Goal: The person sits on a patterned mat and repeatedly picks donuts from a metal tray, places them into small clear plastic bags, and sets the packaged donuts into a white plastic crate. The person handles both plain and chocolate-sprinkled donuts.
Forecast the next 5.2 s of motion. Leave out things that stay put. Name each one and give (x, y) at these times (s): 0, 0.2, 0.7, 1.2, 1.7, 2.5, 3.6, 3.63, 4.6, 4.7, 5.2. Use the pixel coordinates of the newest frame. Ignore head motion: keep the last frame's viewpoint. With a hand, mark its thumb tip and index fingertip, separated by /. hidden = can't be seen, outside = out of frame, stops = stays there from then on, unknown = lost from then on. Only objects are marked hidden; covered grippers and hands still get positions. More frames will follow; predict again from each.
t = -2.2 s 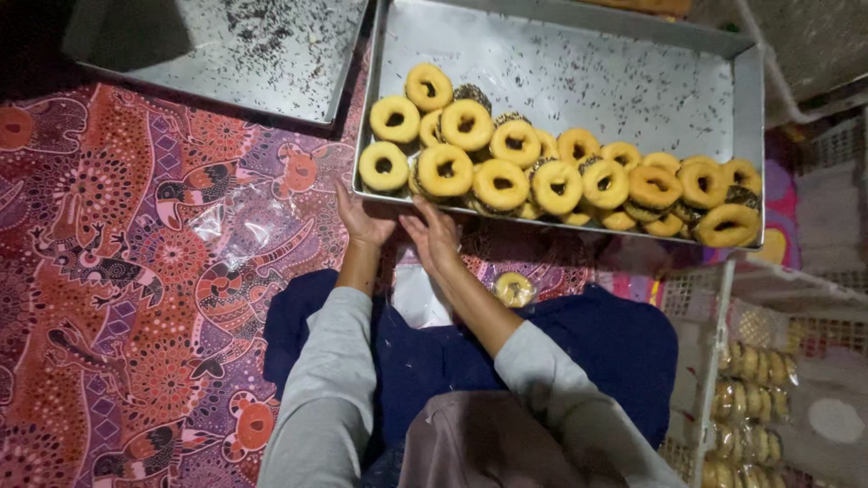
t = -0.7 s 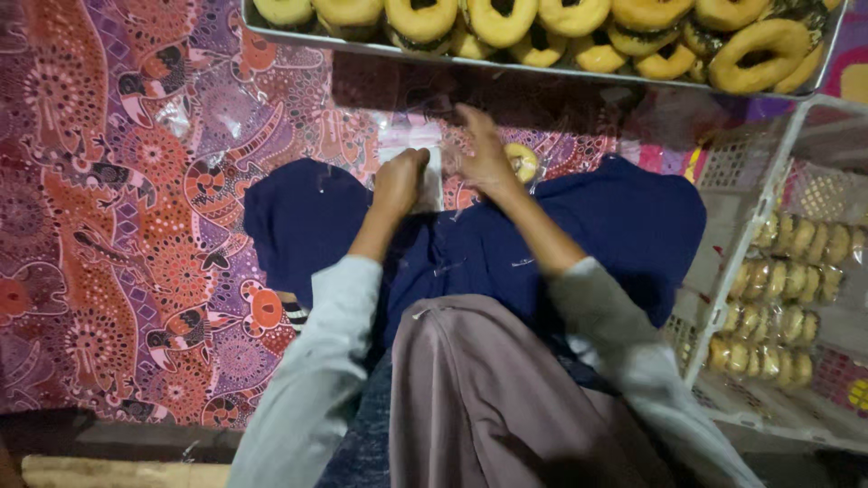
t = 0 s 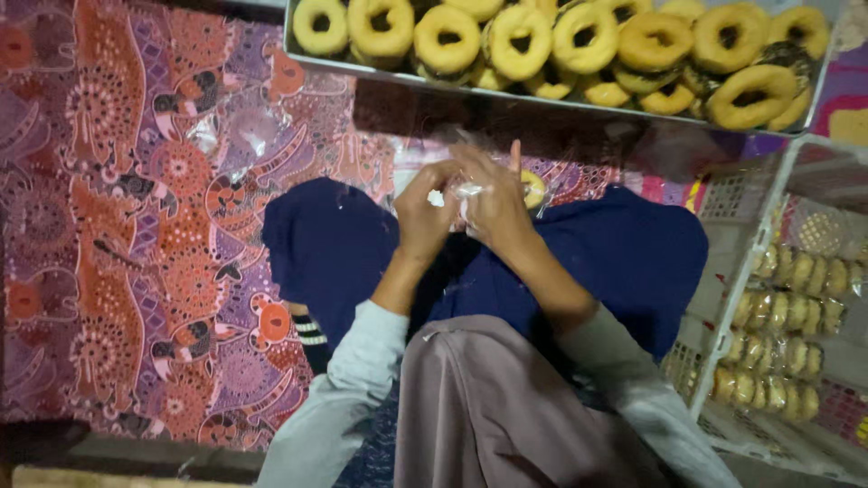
chocolate-sprinkled donut: (519, 42) (519, 42) (505, 19) (414, 149) (376, 182) (348, 297) (355, 278) (354, 279) (360, 293) stops
small clear plastic bag: (465, 183) (431, 160) (386, 121) (403, 135) (376, 182) (350, 288) (353, 272) (352, 274) (359, 285) stops
left hand: (453, 178)/(452, 163) (426, 179)/(386, 135) (326, 105)/(361, 94) (337, 132)/(380, 88) (364, 207)/(361, 197) (317, 259)/(327, 254) (305, 278)/(327, 267) (312, 278)/(329, 268) (332, 272)/(332, 251) (326, 272)/(327, 257) (314, 271)/(321, 271)
right hand: (455, 196)/(459, 153) (438, 193)/(432, 144) (484, 43)/outside (407, 171)/(441, 125) (377, 219)/(398, 157) (346, 268)/(343, 257) (375, 250)/(358, 251) (374, 251)/(356, 251) (383, 212)/(359, 205) (382, 231)/(368, 221) (377, 262)/(371, 264)

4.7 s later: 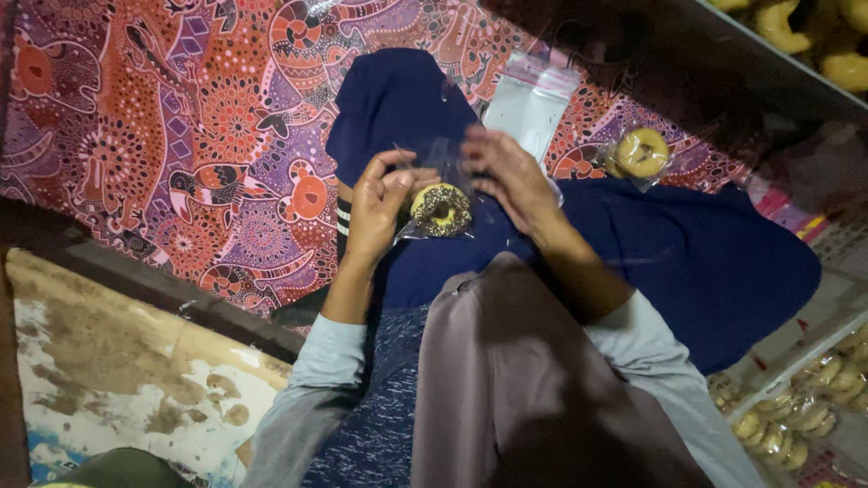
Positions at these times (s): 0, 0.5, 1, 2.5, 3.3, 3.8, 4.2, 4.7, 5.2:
bagged yellow donut: (642, 153) (642, 153) (642, 153) (642, 153) (640, 162) (628, 156) (766, 220) hidden hidden
chocolate-sprinkled donut: (441, 210) (436, 211) (431, 211) (604, 150) (631, 151) (625, 148) (773, 218) hidden hidden
small clear plastic bag: (437, 198) (431, 193) (429, 195) (600, 151) (633, 153) (625, 148) (767, 212) hidden hidden
left hand: (409, 172)/(412, 155) (394, 165)/(401, 168) (394, 161)/(400, 167) (575, 151)/(564, 154) (635, 148)/(632, 132) (648, 136)/(635, 125) (724, 177)/(722, 151) (520, 98)/(527, 80) (543, 106)/(552, 99)
right hand: (488, 146)/(469, 128) (464, 178)/(453, 178) (460, 157)/(442, 175) (621, 141)/(601, 133) (725, 144)/(729, 139) (654, 134)/(670, 136) (802, 238)/(800, 210) outside (631, 102)/(672, 68)

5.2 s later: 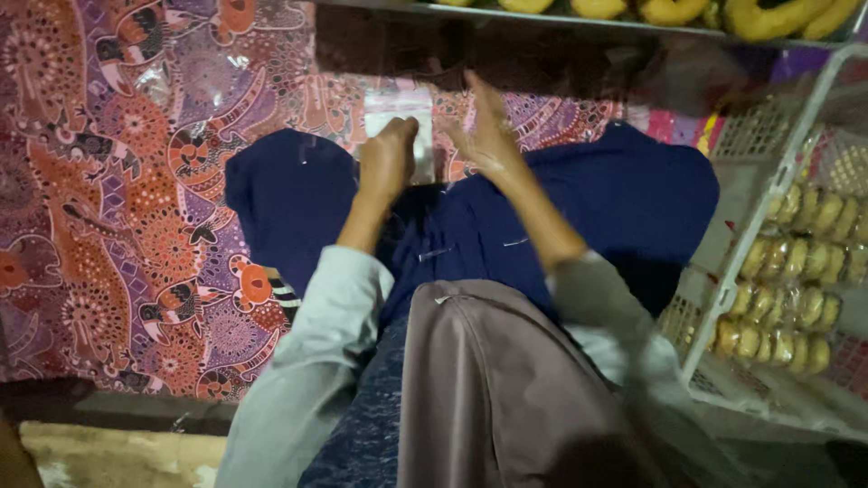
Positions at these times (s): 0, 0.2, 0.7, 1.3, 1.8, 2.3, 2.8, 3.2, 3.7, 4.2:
chocolate-sprinkled donut: hidden hidden hidden outside (315, 97) (314, 110) (270, 150) (282, 284) (304, 271) (296, 259)
small clear plastic bag: hidden (408, 118) (427, 85) (323, 74) (301, 86) (318, 82) (299, 145) (297, 263) (318, 259) (308, 237)
left hand: (404, 145)/(408, 136) (413, 130)/(380, 91) (443, 144)/(398, 98) (263, 60)/(270, 55) (238, 69)/(266, 60) (250, 73)/(279, 57) (300, 178)/(288, 159) (259, 230)/(271, 221) (289, 238)/(301, 231) (216, 255)/(248, 230)
right hand: (455, 120)/(475, 81) (436, 124)/(436, 114) (418, 128)/(427, 63) outside (363, 139)/(406, 58) (338, 136)/(366, 79) (316, 172)/(325, 116) (308, 259)/(309, 253) (282, 218)/(250, 195) (324, 238)/(316, 221)

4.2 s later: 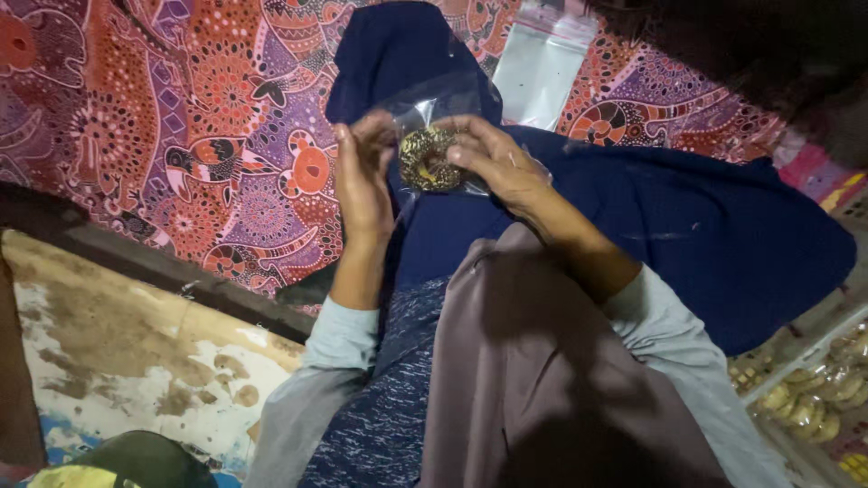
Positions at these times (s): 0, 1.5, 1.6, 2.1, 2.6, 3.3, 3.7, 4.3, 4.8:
chocolate-sprinkled donut: (430, 160) (438, 172) (439, 168) (440, 123) (630, 71) (632, 60) stops
small clear plastic bag: (437, 138) (437, 154) (438, 153) (441, 124) (629, 70) (629, 61) stops
small clear plastic bag: hidden hidden hidden hidden hidden (594, 34) (593, 23) outside outside
left hand: (342, 124)/(372, 107) (414, 130)/(414, 131) (401, 121)/(410, 132) (404, 136)/(406, 148) (528, 45)/(534, 33) outside outside outside (637, 34)/outside
right hand: (449, 146)/(437, 123) (476, 126)/(468, 101) (476, 118)/(465, 119) (490, 123)/(486, 123) (658, 54)/(679, 40) (654, 42)/(663, 24) (597, 57)/(607, 2) outside outside

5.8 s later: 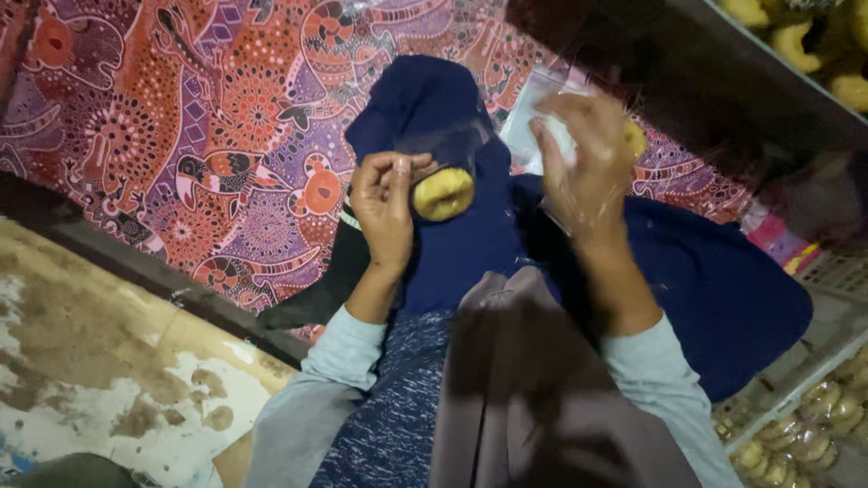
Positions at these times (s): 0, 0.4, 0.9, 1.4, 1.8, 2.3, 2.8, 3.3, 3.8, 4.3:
chocolate-sprinkled donut: (442, 194) (449, 199) (478, 161) (460, 202) (461, 185) (461, 195) (474, 145) (660, 129) (690, 118) (690, 118)
small clear plastic bag: (445, 169) (458, 198) (467, 145) (458, 185) (461, 171) (454, 180) (470, 145) (644, 131) (674, 122) (674, 122)
left hand: (402, 154)/(408, 156) (424, 162)/(428, 147) (457, 175)/(461, 155) (416, 168)/(430, 169) (408, 154)/(412, 164) (406, 150)/(413, 156) (435, 159)/(431, 176) (542, 101)/(551, 83) (556, 103)/(555, 96) (557, 106)/(553, 105)
right hand: (531, 126)/(530, 108) (444, 179)/(437, 148) (484, 207)/(489, 153) (488, 152)/(471, 160) (505, 119)/(492, 138) (482, 156)/(474, 159) (515, 159)/(508, 158) (669, 118)/(712, 110) (680, 108)/(712, 85) (636, 88)/(656, 73)

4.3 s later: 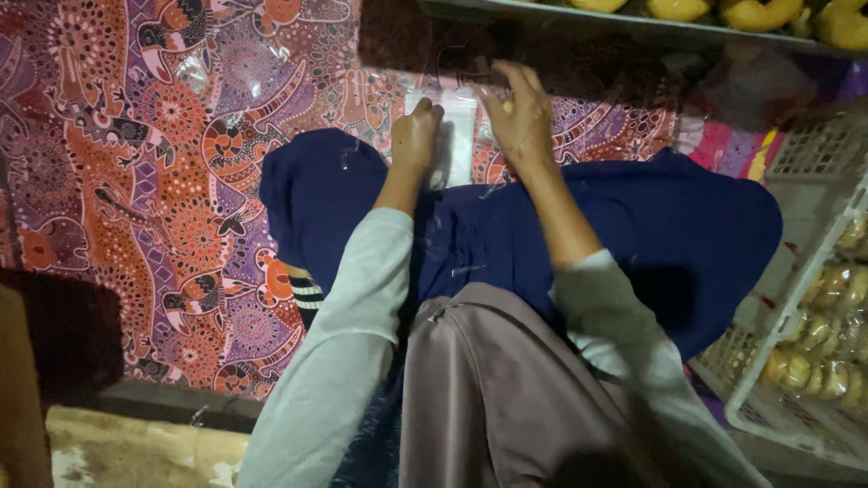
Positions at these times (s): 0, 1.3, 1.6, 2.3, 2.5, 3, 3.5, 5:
chocolate-sprinkled donut: hidden outside outside (538, 63) (535, 65) (566, 108) (428, 84) (365, 240)
small clear plastic bag: hidden (429, 68) (409, 60) (426, 120) (450, 166) (423, 91) (421, 72) (364, 228)
left hand: (442, 121)/(439, 120) (381, 39)/(370, 12) (363, 37)/(372, 12) (384, 68)/(396, 48) (454, 108)/(460, 91) (384, 63)/(400, 37) (420, 124)/(389, 74) (329, 223)/(335, 215)

